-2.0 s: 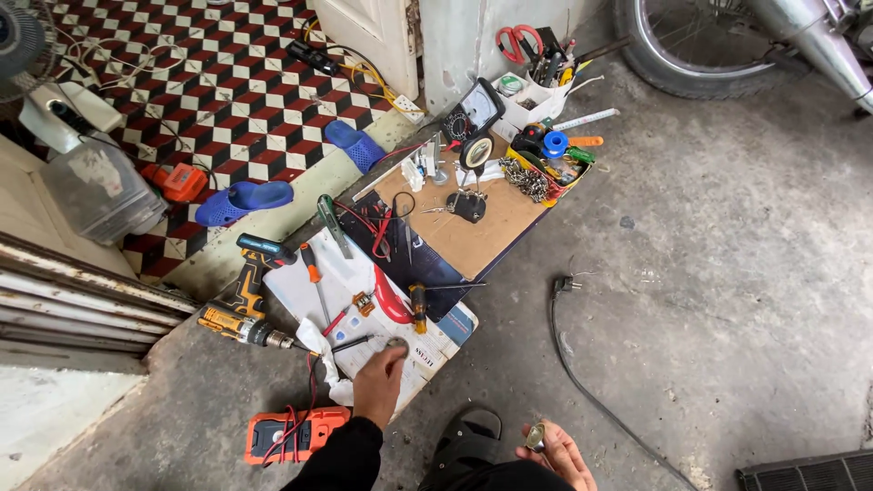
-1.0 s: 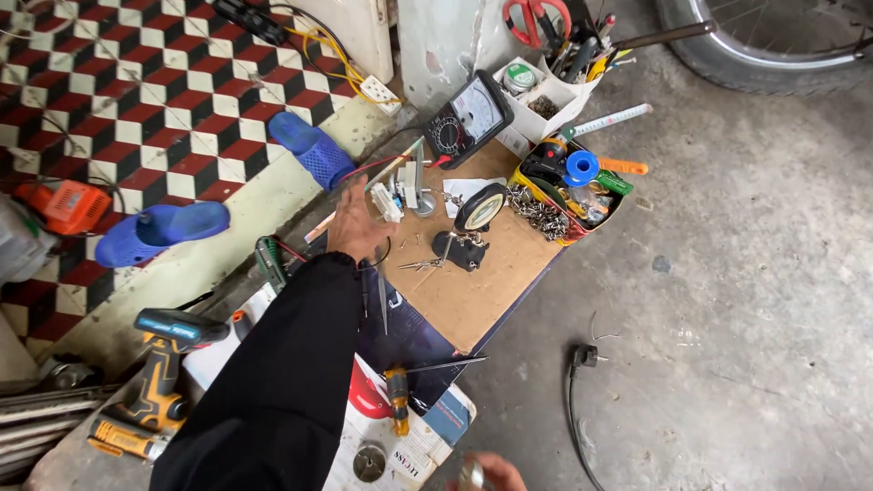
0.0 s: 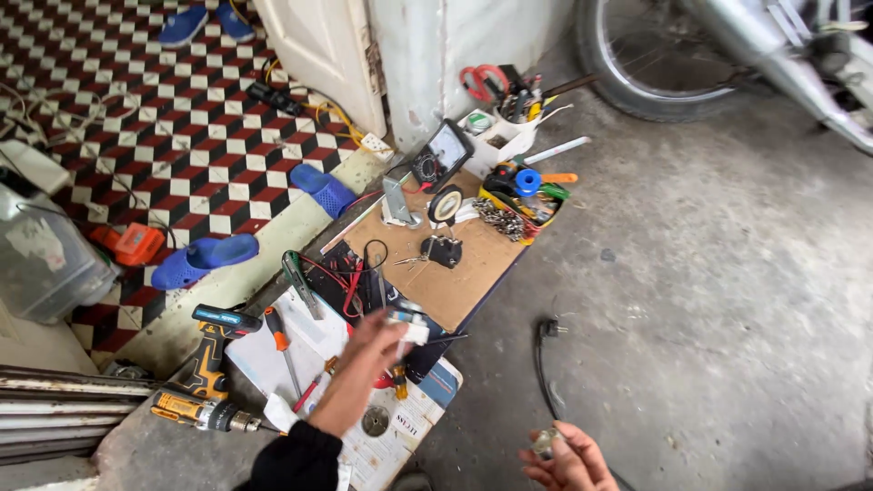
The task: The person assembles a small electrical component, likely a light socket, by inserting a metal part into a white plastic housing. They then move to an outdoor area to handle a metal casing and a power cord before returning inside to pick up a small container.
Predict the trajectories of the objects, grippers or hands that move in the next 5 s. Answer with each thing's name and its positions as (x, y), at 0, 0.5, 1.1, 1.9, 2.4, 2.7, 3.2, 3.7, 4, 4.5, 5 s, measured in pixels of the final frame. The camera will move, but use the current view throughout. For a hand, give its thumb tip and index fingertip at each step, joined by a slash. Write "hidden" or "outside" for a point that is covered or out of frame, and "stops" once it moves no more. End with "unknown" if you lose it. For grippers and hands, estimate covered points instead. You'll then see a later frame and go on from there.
white plastic timer switch: (409, 326) outside outside outside outside outside outside outside outside outside (764, 481)
round silver knob: (546, 443) outside outside outside outside outside outside outside outside outside (782, 465)
left hand: (402, 325)/(399, 311) outside outside outside/(866, 471) outside/(864, 473) outside outside outside/(848, 451) outside/(849, 448) outside/(794, 448) (795, 415)/(788, 482)
right hand: (556, 447)/(555, 431) outside outside outside outside outside outside outside outside outside outside

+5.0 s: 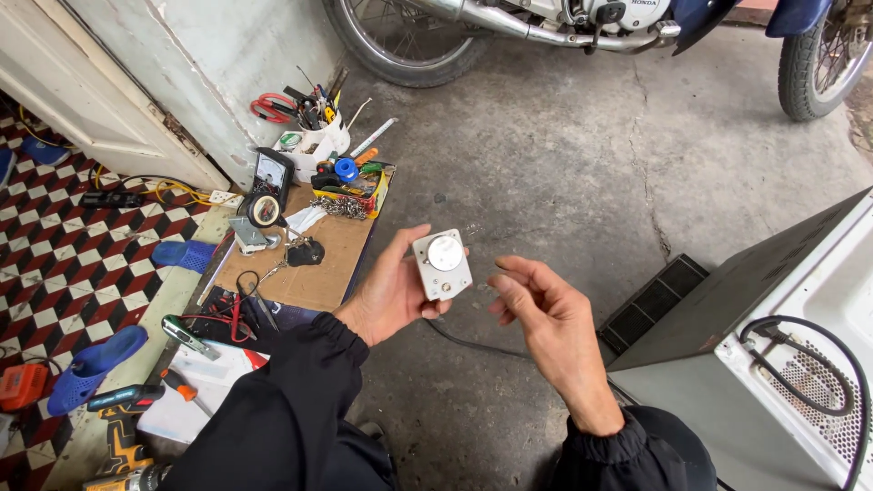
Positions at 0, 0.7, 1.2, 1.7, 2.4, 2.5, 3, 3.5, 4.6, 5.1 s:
white plastic timer switch: (442, 267) (456, 290) (455, 292) (453, 294) (468, 284) (469, 284) (460, 277) (462, 255) (460, 242) (437, 240)
round silver knob: (445, 252) (474, 280) (472, 281) (474, 282) (487, 281) (487, 281) (481, 279) (488, 271) (487, 268) (432, 232)
left hand: (430, 219)/(458, 262) (461, 240)/(477, 287) (459, 244)/(478, 295) (459, 243)/(469, 297) (466, 257)/(488, 283) (465, 256)/(490, 280) (454, 250)/(474, 273) (457, 248)/(458, 228) (460, 243)/(454, 224) (408, 221)/(457, 239)
right hand: (501, 280)/(497, 262) (469, 303)/(474, 261) (466, 307)/(473, 264) (466, 310)/(475, 263) (463, 293)/(493, 276) (461, 298)/(495, 268) (471, 306)/(496, 265) (477, 295)/(496, 259) (482, 275)/(480, 266) (492, 264)/(482, 253)

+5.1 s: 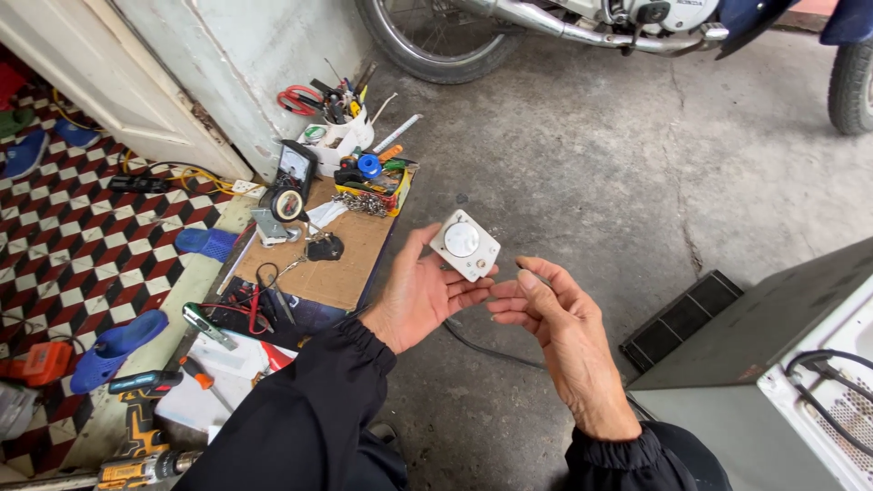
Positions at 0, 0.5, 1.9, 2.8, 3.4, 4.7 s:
white plastic timer switch: (465, 247) (468, 249) (469, 251) (501, 255) stops
round silver knob: (461, 239) (464, 242) (462, 244) (511, 296) (508, 292) (516, 293)
left hand: (438, 226)/(485, 246) (442, 228)/(490, 251) (442, 229)/(489, 254) (489, 268)/(492, 229) (491, 269)/(491, 233) (498, 268)/(491, 233)
right hand: (524, 277)/(513, 263) (528, 276)/(512, 266) (528, 277)/(510, 269) (532, 276)/(481, 312) (521, 285)/(494, 304) (487, 298)/(510, 294)

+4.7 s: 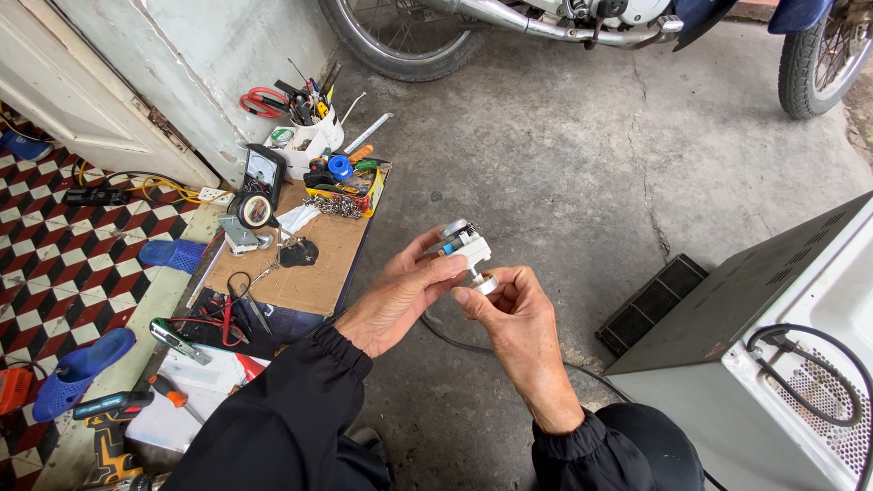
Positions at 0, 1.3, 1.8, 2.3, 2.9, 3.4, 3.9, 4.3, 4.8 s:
white plastic timer switch: (465, 245) (465, 248) (462, 249) (450, 266) (448, 275) (446, 269) (443, 273) (461, 248) (476, 233)
round silver knob: (484, 284) (483, 286) (480, 287) (461, 264) (452, 263) (448, 258) (462, 287) (489, 267) (499, 259)
left hand: (463, 259)/(457, 226) (459, 262)/(461, 236) (459, 260)/(454, 248) (438, 244)/(466, 262) (438, 247)/(472, 277) (430, 242)/(461, 270) (438, 242)/(459, 261) (445, 230)/(468, 237) (454, 209)/(474, 228)
right hand: (455, 290)/(479, 285) (462, 296)/(493, 279) (462, 295)/(489, 280) (458, 297)/(475, 261) (465, 289)/(467, 266) (484, 286)/(477, 258) (456, 305)/(457, 263) (489, 266)/(492, 268) (477, 271)/(511, 242)

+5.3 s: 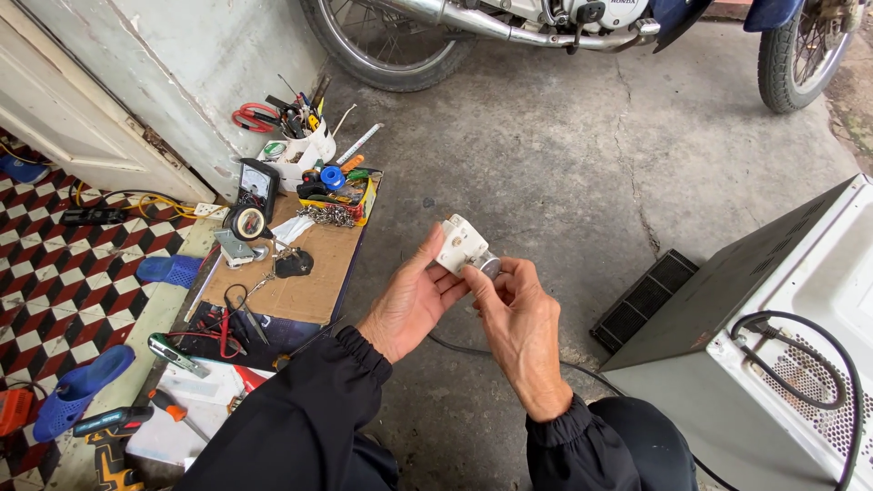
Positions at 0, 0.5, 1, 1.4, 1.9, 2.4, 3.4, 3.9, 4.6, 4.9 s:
white plastic timer switch: (460, 244) (460, 246) (459, 247) (456, 249) (455, 257) (455, 259) (276, 332) (105, 394) (141, 349) (233, 316)
round silver knob: (487, 266) (487, 261) (486, 263) (484, 275) (479, 280) (479, 284) (314, 338) (330, 387) (267, 397) hidden
left hand: (437, 223)/(459, 235) (442, 226)/(459, 234) (442, 228)/(458, 234) (440, 227)/(458, 239) (436, 232)/(452, 253) (442, 236)/(456, 254) (281, 295)/(306, 275) (61, 363)/(103, 370) (69, 331)/(145, 332) (193, 290)/(238, 288)
right hand: (469, 271)/(490, 276) (475, 260)/(478, 291) (471, 262)/(472, 302) (467, 280)/(482, 285) (464, 293)/(484, 263) (456, 294)/(482, 266) (298, 360)/(307, 325) (317, 410)/(317, 390) (267, 412)/(263, 376) (316, 384)/(322, 350)

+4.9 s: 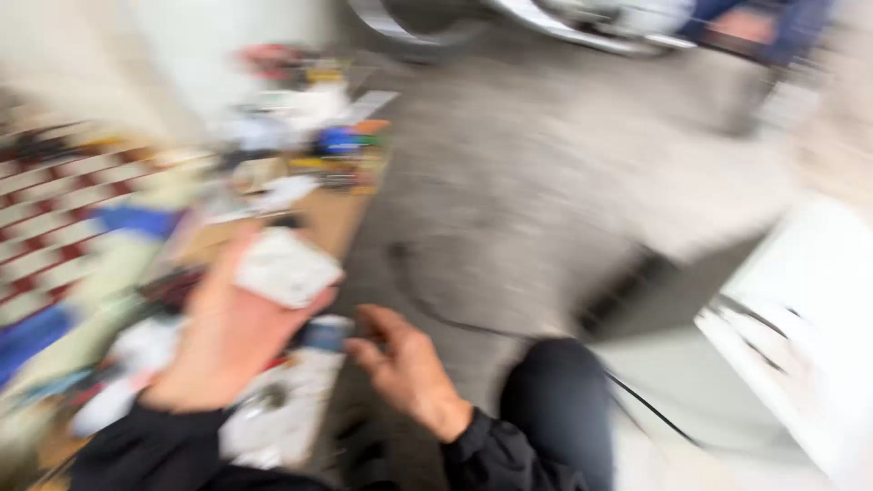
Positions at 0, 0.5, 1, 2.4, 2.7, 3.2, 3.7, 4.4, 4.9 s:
white plastic timer switch: (286, 267) (722, 308) (635, 324) (357, 322) hidden hidden hidden hidden hidden
black power cord with plug: (477, 327) (477, 327) (477, 327) (477, 327) (559, 347) (653, 405) (703, 407) (845, 415) (845, 415)
left hand: (248, 236)/(292, 239) (711, 258)/(686, 262) (647, 296)/(620, 306) (460, 328)/(461, 307) (454, 352)/(459, 334) (443, 234)/(442, 225) unknown
right hand: (354, 345)/(356, 312) outside (858, 465)/(864, 454) (784, 482)/(816, 457) (768, 472)/(814, 447) (786, 442)/(798, 440) outside/(872, 470) outside/(858, 476) outside

